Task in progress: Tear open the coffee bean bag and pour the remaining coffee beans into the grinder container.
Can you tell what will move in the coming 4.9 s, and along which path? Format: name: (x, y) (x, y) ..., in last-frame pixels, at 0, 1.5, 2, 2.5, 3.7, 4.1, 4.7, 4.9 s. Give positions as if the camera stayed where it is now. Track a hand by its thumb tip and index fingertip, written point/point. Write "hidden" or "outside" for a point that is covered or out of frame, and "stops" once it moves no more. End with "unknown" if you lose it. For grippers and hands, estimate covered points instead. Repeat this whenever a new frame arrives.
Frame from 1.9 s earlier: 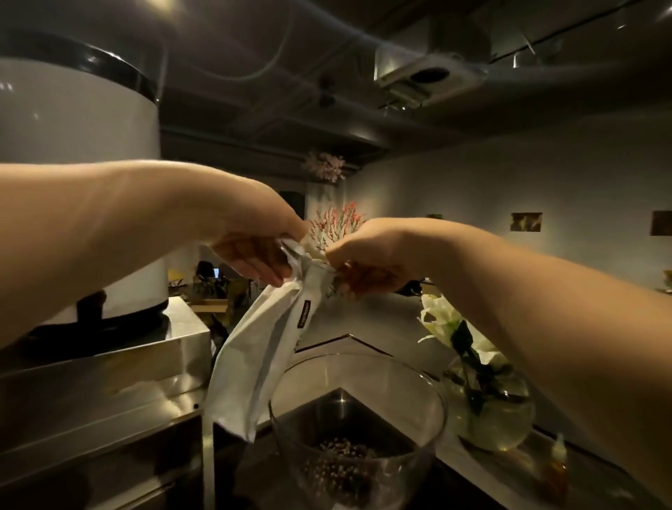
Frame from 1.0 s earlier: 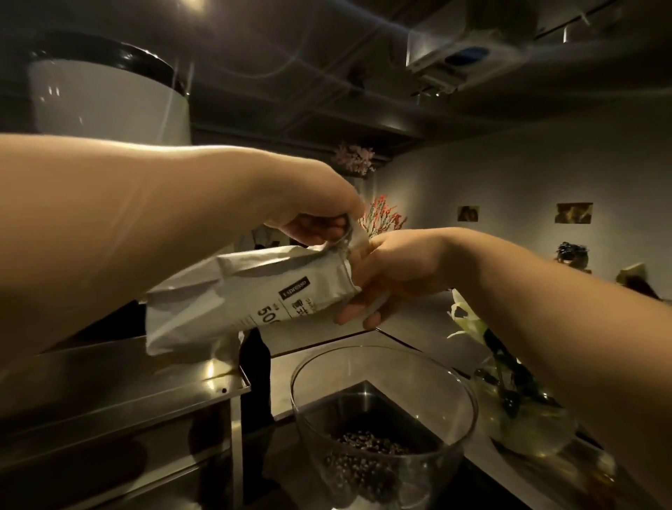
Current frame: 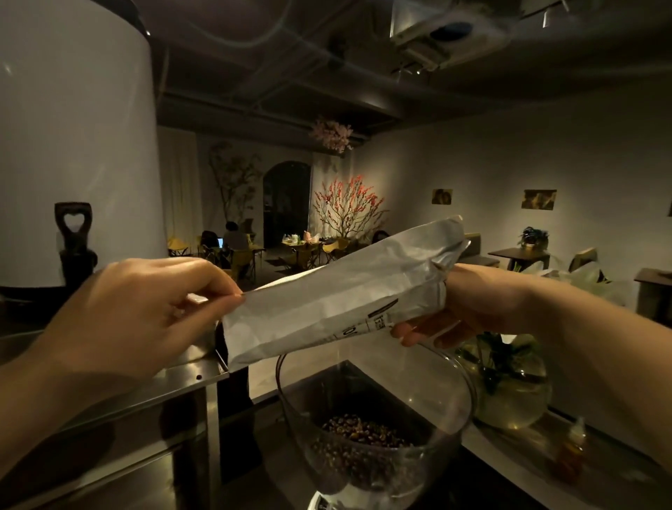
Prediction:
white coffee bean bag: (344, 297) (350, 357) (371, 355) (368, 357) (376, 369) (376, 355) (379, 367) (377, 352)
left hand: (233, 301)/(242, 291) (343, 339)/(308, 266) (383, 314)/(354, 234) (378, 326)/(348, 259) (390, 345)/(366, 278) (388, 341)/(362, 272) (395, 346)/(366, 273) (391, 342)/(357, 262)
right hand: (402, 274)/(388, 314) (409, 355)/(387, 340) (430, 352)/(403, 352) (427, 349)/(401, 355) (421, 344)/(397, 358) stops

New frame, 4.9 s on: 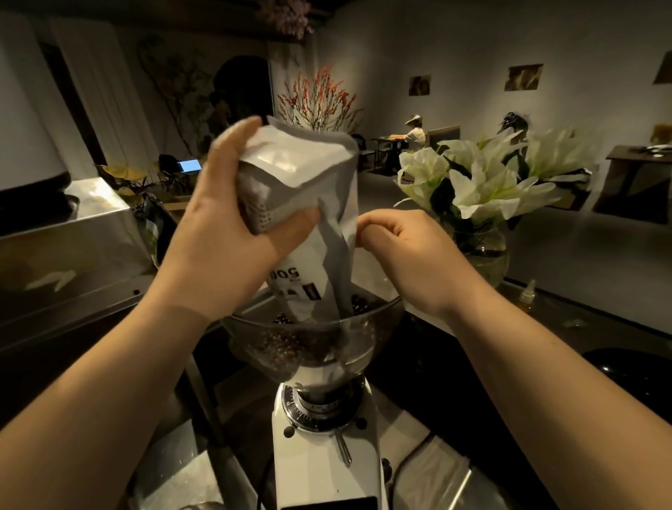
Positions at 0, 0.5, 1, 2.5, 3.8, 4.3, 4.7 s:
white coffee bean bag: (309, 233) (309, 234) (307, 237) (231, 176) (298, 86) (292, 88) (287, 86)
left hand: (318, 217)/(266, 122) (318, 219)/(274, 139) (318, 220)/(278, 141) (103, 74)/(107, 105) (265, 224)/(251, 166) (256, 218)/(240, 185) (261, 215)/(252, 183)
right hand: (360, 223)/(336, 243) (360, 222)/(338, 246) (355, 225)/(340, 251) (322, 217)/(318, 224) (324, 208)/(335, 227) (347, 199)/(348, 213) (342, 204)/(348, 162)

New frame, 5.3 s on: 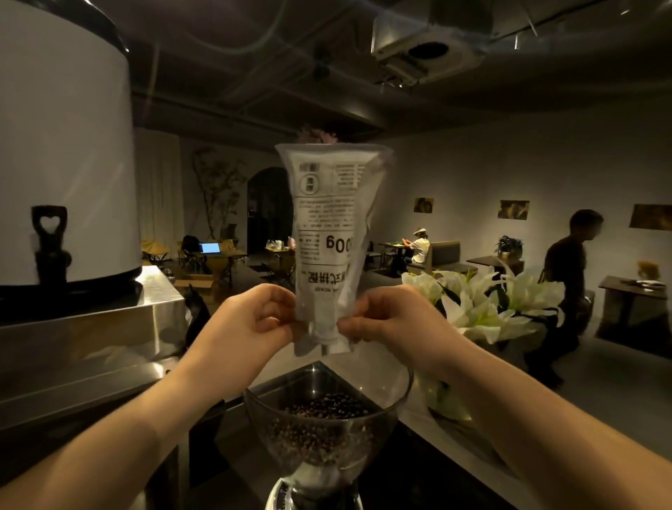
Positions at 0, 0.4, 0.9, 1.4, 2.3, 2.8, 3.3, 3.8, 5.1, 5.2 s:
white coffee bean bag: (329, 242) (324, 247) (324, 268) (309, 280) (330, 319) (322, 327) (323, 331) (311, 329) (304, 341) (311, 293)
left hand: (288, 333)/(293, 305) (279, 326)/(278, 302) (276, 286)/(298, 241) (279, 252)/(290, 252) (315, 252)/(324, 241) (306, 256)/(314, 243) (300, 266)/(308, 253) (304, 265)/(311, 256) (341, 259)/(321, 243) (369, 295)/(366, 248)
right hand: (345, 324)/(354, 328) (357, 321)/(363, 327) (379, 279)/(375, 251) (376, 273)/(366, 236) (369, 242)/(352, 242) (369, 263)/(354, 259) (352, 259)/(346, 260) (342, 260)/(332, 249) (312, 293)/(308, 244) (341, 235)/(326, 225)

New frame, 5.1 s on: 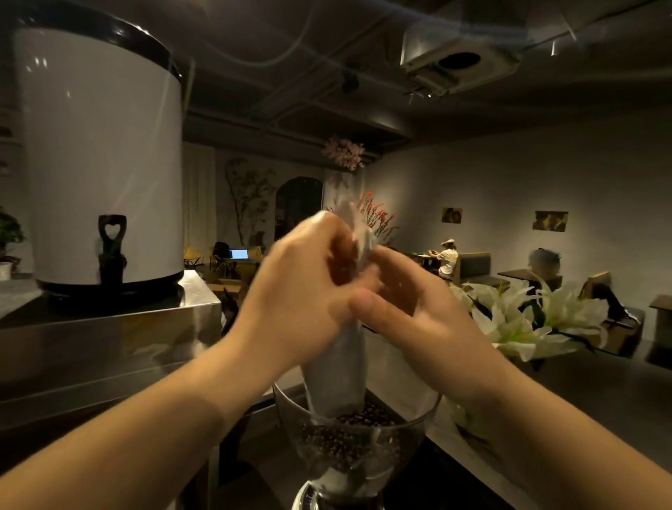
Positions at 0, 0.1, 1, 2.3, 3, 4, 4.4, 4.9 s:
white coffee bean bag: (338, 347) (345, 302) (349, 302) (369, 349) (359, 348) (366, 331) (370, 331) (360, 329)
left hand: (374, 270)/(356, 254) (401, 306)/(399, 260) (348, 235)/(355, 235) (358, 298)/(356, 290) (355, 290)/(335, 282) (360, 279)/(364, 265) (357, 279)/(358, 273) (341, 268)/(355, 257)
right hand: (348, 301)/(344, 255) (376, 247)/(361, 237) (392, 247)/(380, 231) (374, 280)/(368, 233) (371, 277)/(348, 279) (378, 277)/(373, 235) (389, 267)/(382, 255) (409, 278)/(397, 255)

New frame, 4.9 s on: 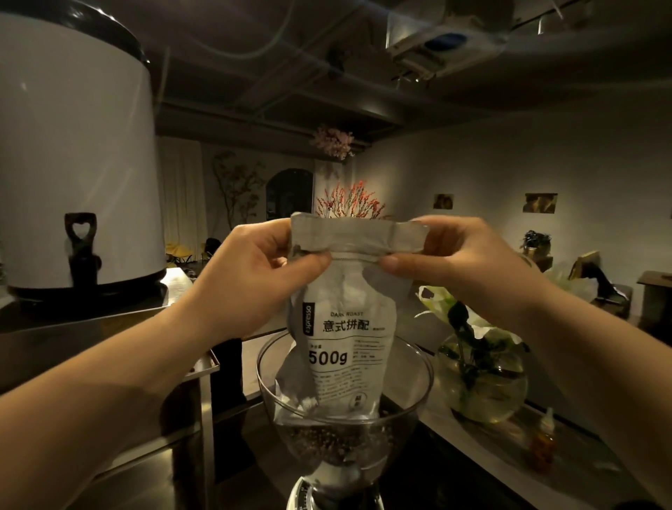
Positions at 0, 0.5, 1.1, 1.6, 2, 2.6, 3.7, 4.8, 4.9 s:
white coffee bean bag: (344, 321) (343, 331) (338, 298) (363, 297) (392, 265) (377, 311) (359, 310) (229, 313) (192, 356)
left hand: (322, 258)/(336, 246) (340, 273)/(348, 256) (331, 248)/(338, 236) (331, 291)/(315, 253) (299, 330)/(301, 307) (282, 326)/(284, 302) (252, 317)/(262, 318) (225, 280)/(223, 279) (191, 310)/(199, 298)
right hand: (393, 266)/(381, 242) (386, 276)/(370, 260) (400, 247)/(393, 247) (407, 222)/(403, 223) (451, 198)/(441, 197) (443, 251)/(424, 234) (440, 269)/(424, 270) (255, 264)/(258, 259) (216, 300)/(226, 292)

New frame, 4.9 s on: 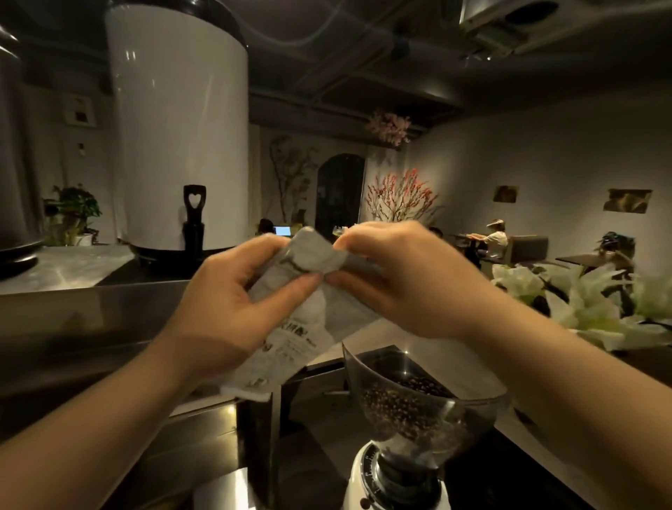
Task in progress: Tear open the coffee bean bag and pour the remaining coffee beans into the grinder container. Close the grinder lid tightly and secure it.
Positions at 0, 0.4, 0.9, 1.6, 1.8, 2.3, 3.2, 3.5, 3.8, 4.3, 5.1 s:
white coffee bean bag: (297, 318) (236, 385) (199, 484) (240, 443) (244, 442) (250, 433) (250, 433) hidden hidden hidden hidden
round black grinder lid: hidden hidden hidden hidden hidden hidden outside outside outside outside (622, 424)
left hand: (313, 274)/(317, 264) (235, 365)/(238, 346) (209, 438)/(209, 430) (249, 437)/(244, 431) (255, 444)/(242, 442) (260, 447)/(254, 447) outside outside outside outside (615, 444)/(645, 441)
right hand: (330, 268)/(332, 263) (257, 351)/(250, 338) (238, 458)/(248, 417) (249, 479)/(259, 459) (253, 478)/(262, 458) (254, 459)/(260, 442) outside outside outside outside outside

